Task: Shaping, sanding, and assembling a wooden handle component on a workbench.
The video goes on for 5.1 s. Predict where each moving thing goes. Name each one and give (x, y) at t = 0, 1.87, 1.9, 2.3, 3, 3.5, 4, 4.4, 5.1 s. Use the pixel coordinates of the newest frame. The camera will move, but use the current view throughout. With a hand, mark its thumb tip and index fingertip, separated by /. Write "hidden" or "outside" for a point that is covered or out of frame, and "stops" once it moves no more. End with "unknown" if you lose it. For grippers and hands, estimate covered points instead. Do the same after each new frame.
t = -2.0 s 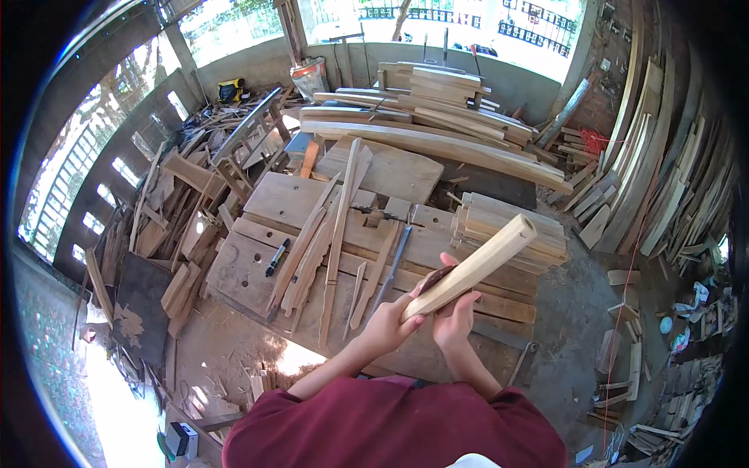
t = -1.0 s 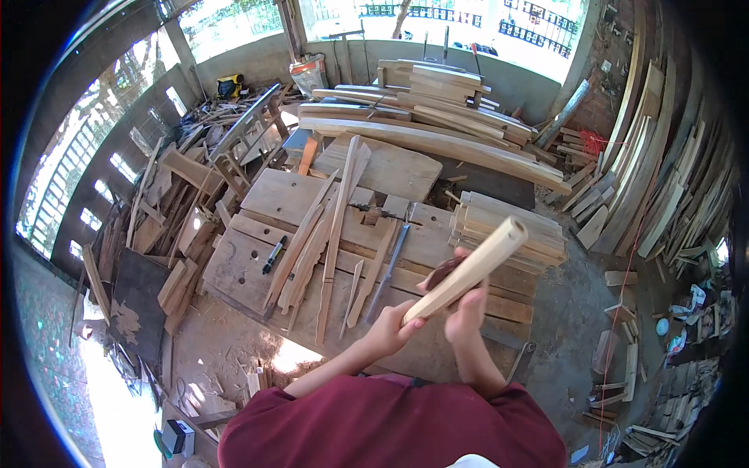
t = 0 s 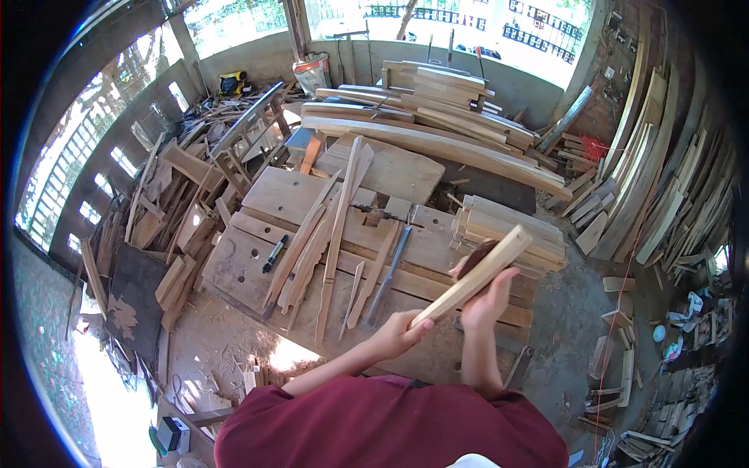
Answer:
pale curved wooden handle piece: (474, 280) (474, 259) (471, 248) (473, 250) (471, 288) (472, 262) (475, 260) (476, 259) (471, 279)
dark red sanding disc: (477, 260) (440, 276) (428, 283) (431, 280) (488, 259) (448, 273) (440, 284) (442, 283) (460, 275)
left hand: (432, 318)/(427, 328) (427, 315)/(419, 321) (426, 313)/(419, 320) (427, 309)/(418, 319) (427, 324)/(416, 338) (427, 314)/(419, 330) (428, 312)/(421, 335) (427, 313)/(420, 338) (423, 321)/(416, 346)
right hand: (515, 270)/(482, 243) (484, 293)/(448, 262) (478, 293)/(444, 262) (476, 284)/(446, 260) (522, 270)/(487, 248) (491, 279)/(458, 263) (481, 285)/(456, 271) (480, 285)/(454, 274) (496, 278)/(470, 266)

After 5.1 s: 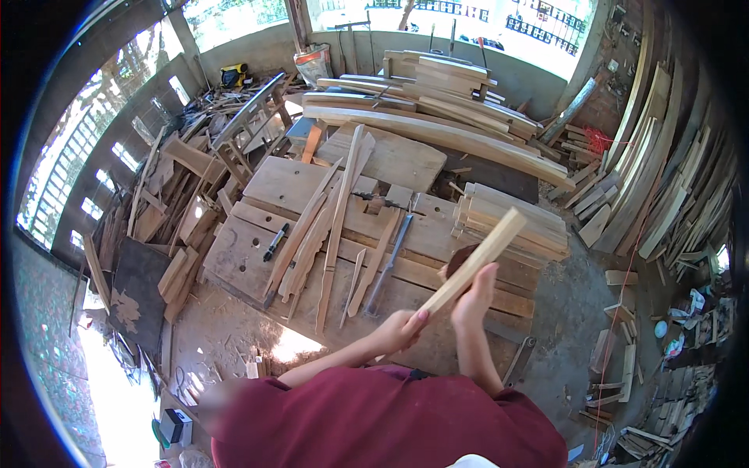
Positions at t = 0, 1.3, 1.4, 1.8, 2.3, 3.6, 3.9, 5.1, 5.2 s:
pale curved wooden handle piece: (473, 267) (478, 265) (477, 274) (464, 254) (458, 263) (417, 265) (420, 281) stops
dark red sanding disc: (462, 262) (454, 274) (471, 265) (436, 267) (458, 253) (425, 301) stops
short wooden rail: hidden hidden hidden hidden hidden hidden hidden (439, 260) (454, 276)
left hand: (424, 309)/(418, 335) (423, 316)/(427, 323) (421, 322)/(422, 326) (417, 317)/(409, 309) (412, 319)/(403, 313) (401, 311)/(393, 290) (406, 294)/(414, 286) (418, 283)/(405, 253) (422, 292)/(416, 263)
right hand: (498, 265)/(472, 253) (491, 276)/(470, 249) (507, 270)/(484, 242) (483, 271)/(452, 246) (499, 253)/(460, 231) (438, 277)/(451, 264) (424, 293)/(424, 271) (449, 272)/(456, 250) (431, 290)/(434, 267)

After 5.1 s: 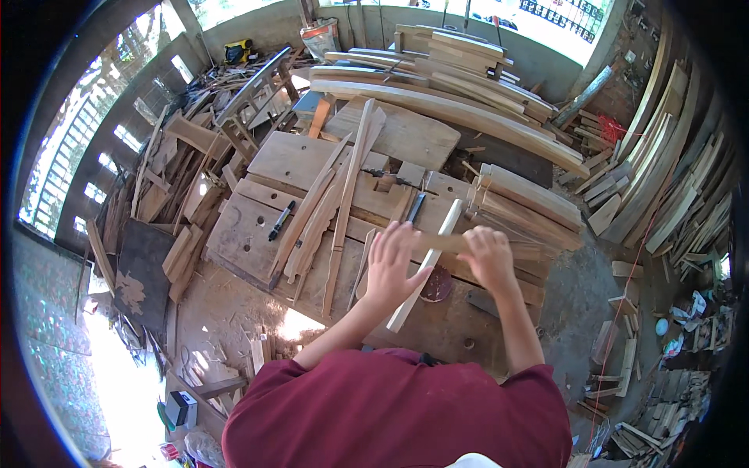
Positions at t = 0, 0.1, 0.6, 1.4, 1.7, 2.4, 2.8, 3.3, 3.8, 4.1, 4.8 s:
short wooden rail: (451, 243) (466, 261) (325, 178) (267, 152) (261, 152) (261, 152) (261, 152) (261, 152) (261, 152) hidden hidden
short wooden rail: hidden hidden hidden hidden hidden (485, 203) (422, 222) (271, 145) (272, 146) (261, 150) (261, 150)
short wooden rail: hidden hidden hidden hidden hidden hidden hidden (526, 221) (530, 222) (520, 223) (353, 185)
left hand: (429, 267)/(416, 235) (432, 276)/(427, 245) (307, 199)/(297, 186) (265, 168)/(254, 155) (274, 181)/(266, 165) (327, 221)/(321, 207) (381, 260)/(383, 239) (267, 175)/(258, 166) (265, 176)/(251, 161) (273, 173)/(260, 154) (327, 210)/(321, 200)
right hand: (460, 255)/(468, 234) (442, 273)/(445, 250) (482, 266)/(508, 249) (464, 271)/(489, 252) (496, 237)/(515, 204) (475, 216)/(485, 195) (402, 258)/(395, 238) (512, 232)/(523, 207) (532, 234)/(538, 212) (520, 239)/(521, 219) (468, 224)/(483, 187)

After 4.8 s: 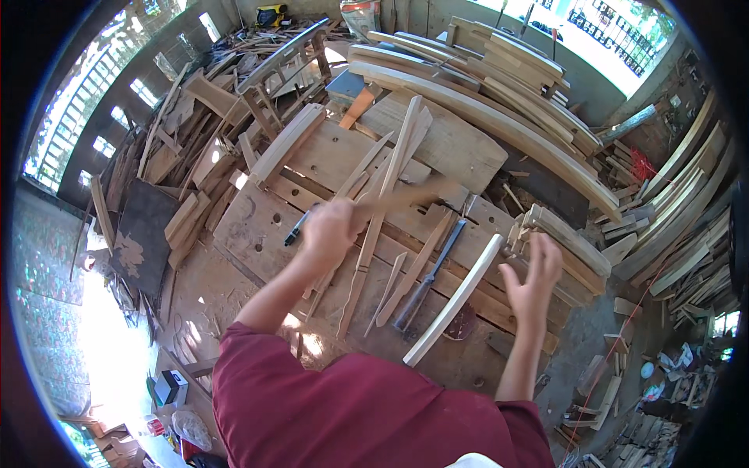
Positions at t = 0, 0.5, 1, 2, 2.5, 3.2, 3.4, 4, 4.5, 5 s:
short wooden rail: (392, 201) (284, 122) (290, 127) (280, 138) (280, 138) hidden hidden hidden hidden hidden
short wooden rail: (570, 240) (570, 240) (571, 240) (361, 165) (308, 142) (299, 149) (299, 149) hidden hidden hidden
short wooden rail: hidden hidden hidden hidden hidden (550, 247) (504, 248) (334, 134) (295, 131) (292, 139)
grey weathered wooden rail: hidden hidden hidden hidden hidden hidden hidden (527, 292) (525, 296) (500, 295)
left hand: (356, 222)/(351, 209) (274, 145)/(258, 145) (279, 151)/(264, 144) (352, 192)/(336, 185) (305, 164)/(290, 154) (393, 162)/(395, 150) (456, 251)/(471, 215) (325, 161)/(306, 155) (295, 150)/(276, 142) (449, 300)/(465, 264)
right hand: (507, 269)/(535, 238) (551, 277)/(571, 255) (573, 248)/(582, 231) (491, 226)/(494, 211) (547, 253)/(556, 234) (536, 257)/(555, 244) (479, 257)/(487, 238) (511, 287)/(519, 276) (515, 305)/(535, 286) (458, 302)/(474, 269)

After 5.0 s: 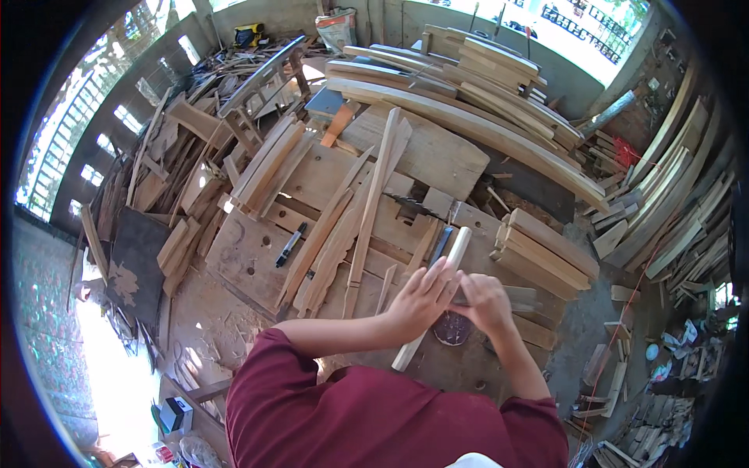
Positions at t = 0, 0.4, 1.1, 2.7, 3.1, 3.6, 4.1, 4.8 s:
grey weathered wooden rail: (491, 297) (345, 181) (289, 155) (283, 167) stops
short wooden rail: (555, 243) (555, 243) (553, 243) (265, 146) (257, 158) (257, 158) hidden hidden
short wooden rail: hidden hidden hidden (545, 263) (512, 257) (446, 244) (270, 152) (272, 153)
short wooden rail: hidden hidden hidden hidden hidden (547, 244) (547, 244) (509, 241)
left hand: (441, 307)/(453, 271) (334, 218)/(314, 204) (286, 176)/(263, 158) (260, 167)/(244, 160) (362, 192)/(355, 165) (395, 267)/(391, 254) (263, 178)/(250, 175) (375, 215)/(371, 188)
right hand: (451, 308)/(463, 275) (517, 264)/(532, 242) (546, 247)/(559, 230) (530, 264)/(540, 248) (497, 268)/(507, 249) (466, 267)/(459, 252) (540, 253)/(550, 232) (501, 256)/(514, 230)

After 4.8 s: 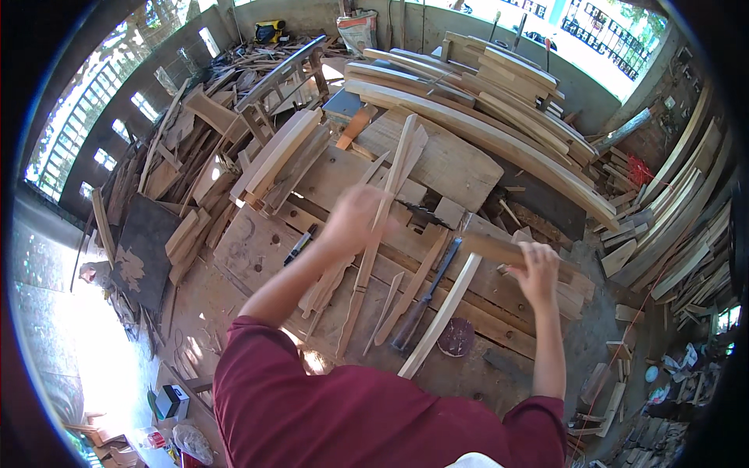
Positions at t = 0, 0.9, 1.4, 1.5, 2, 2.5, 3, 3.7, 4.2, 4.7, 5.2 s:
short wooden rail: (517, 255) (288, 146) (292, 144) (288, 151) (288, 151) hidden hidden hidden hidden hidden hidden
bunch of short wooden rails: hidden (539, 280) (539, 280) (540, 279) (501, 288) (456, 282) (281, 133) (274, 137) (266, 145) stops
thick wooden block: hidden (554, 263) (554, 263) (554, 263) (554, 263) (554, 263) (554, 263) (549, 267) (492, 270) (371, 212) (292, 146)
left hand: (385, 221)/(382, 194) (304, 168)/(286, 160) (294, 158)/(277, 143) (293, 160)/(276, 148) (439, 295)/(453, 265) (422, 293)/(426, 260) (280, 174)/(254, 160) (278, 162)/(252, 142) (433, 290)/(446, 237) (339, 244)/(332, 215) (284, 175)/(267, 150)
right hand: (508, 269)/(522, 244) (520, 292)/(542, 259) (526, 291)/(553, 271) (526, 291)/(553, 271) (481, 301)/(512, 276) (449, 300)/(459, 267) (535, 266)/(551, 247) (527, 265)/(550, 248) (452, 292)/(468, 257) (467, 289)/(474, 274) (487, 298)/(489, 288)

